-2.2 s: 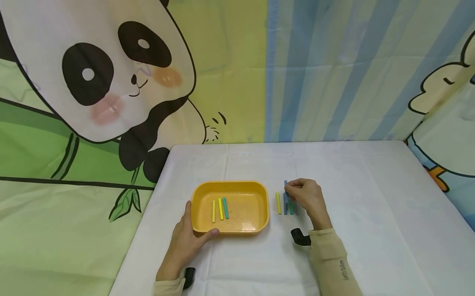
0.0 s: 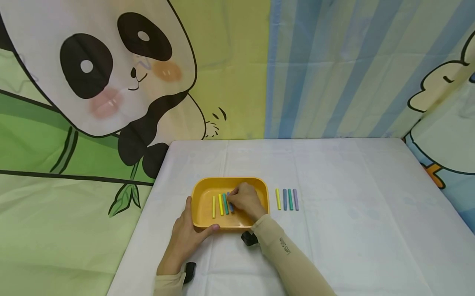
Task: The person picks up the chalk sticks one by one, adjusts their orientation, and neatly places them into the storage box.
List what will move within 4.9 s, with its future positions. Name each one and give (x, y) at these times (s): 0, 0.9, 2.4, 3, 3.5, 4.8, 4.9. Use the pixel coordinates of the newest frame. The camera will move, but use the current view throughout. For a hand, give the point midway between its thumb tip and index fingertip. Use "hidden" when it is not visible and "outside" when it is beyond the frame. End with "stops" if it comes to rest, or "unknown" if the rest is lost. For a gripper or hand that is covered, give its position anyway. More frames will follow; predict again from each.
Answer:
right hand: (226, 200) (226, 202) (242, 183) (272, 175) (293, 180) (295, 197) (294, 197)

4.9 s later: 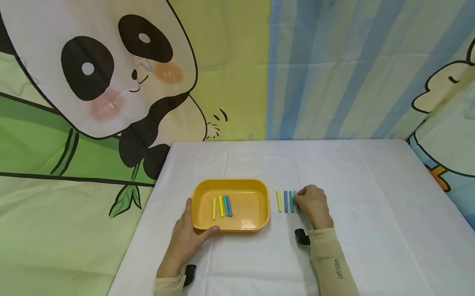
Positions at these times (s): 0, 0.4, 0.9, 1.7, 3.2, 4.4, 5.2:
purple chalk stick: (297, 201) (297, 201) (298, 197) (283, 191) (238, 198) (232, 206) (233, 207)
right hand: (295, 199) (295, 200) (297, 195) (282, 187) (234, 195) (229, 207) (229, 200)

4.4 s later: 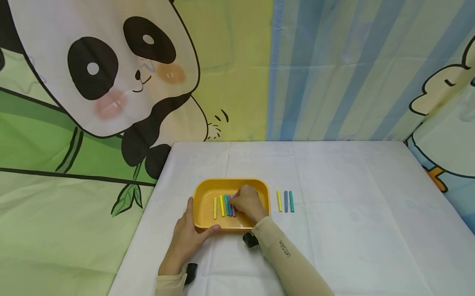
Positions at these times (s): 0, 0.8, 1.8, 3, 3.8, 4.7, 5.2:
right hand: (230, 206) (230, 199) (251, 183) (286, 189) (293, 197) stops

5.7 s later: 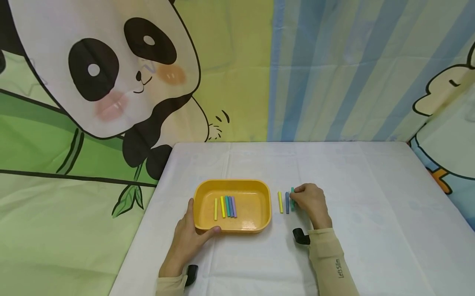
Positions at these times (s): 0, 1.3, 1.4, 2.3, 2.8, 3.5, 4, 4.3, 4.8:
green chalk stick: (292, 198) (267, 184) (261, 185) (244, 196) (241, 202) (238, 206) stops
right hand: (292, 196) (263, 181) (259, 182) (241, 195) (236, 200) (235, 203) (236, 205) (236, 201) (239, 195)

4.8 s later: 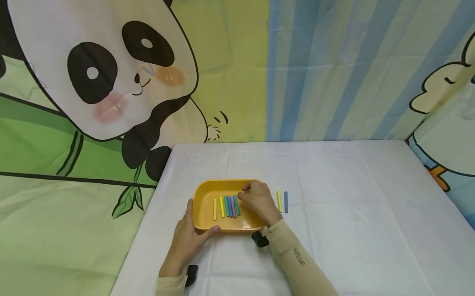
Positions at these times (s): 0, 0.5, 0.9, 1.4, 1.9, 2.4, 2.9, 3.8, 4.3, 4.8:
right hand: (238, 195) (243, 190) (249, 187) (257, 184) (270, 184) (283, 188) (286, 195) stops

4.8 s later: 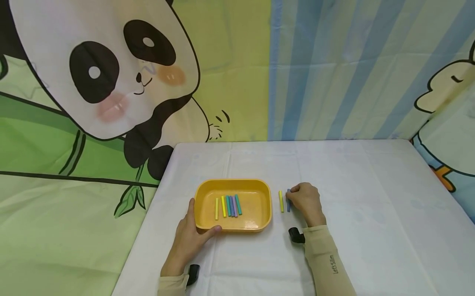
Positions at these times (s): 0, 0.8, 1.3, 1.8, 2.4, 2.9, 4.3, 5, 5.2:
blue chalk stick: (289, 200) (285, 195) (278, 193) (272, 194) (261, 195) (256, 197) (243, 201) (241, 204) (239, 204)
right hand: (288, 196) (283, 190) (277, 188) (270, 187) (260, 189) (254, 189) (241, 196) (238, 198) (238, 200)

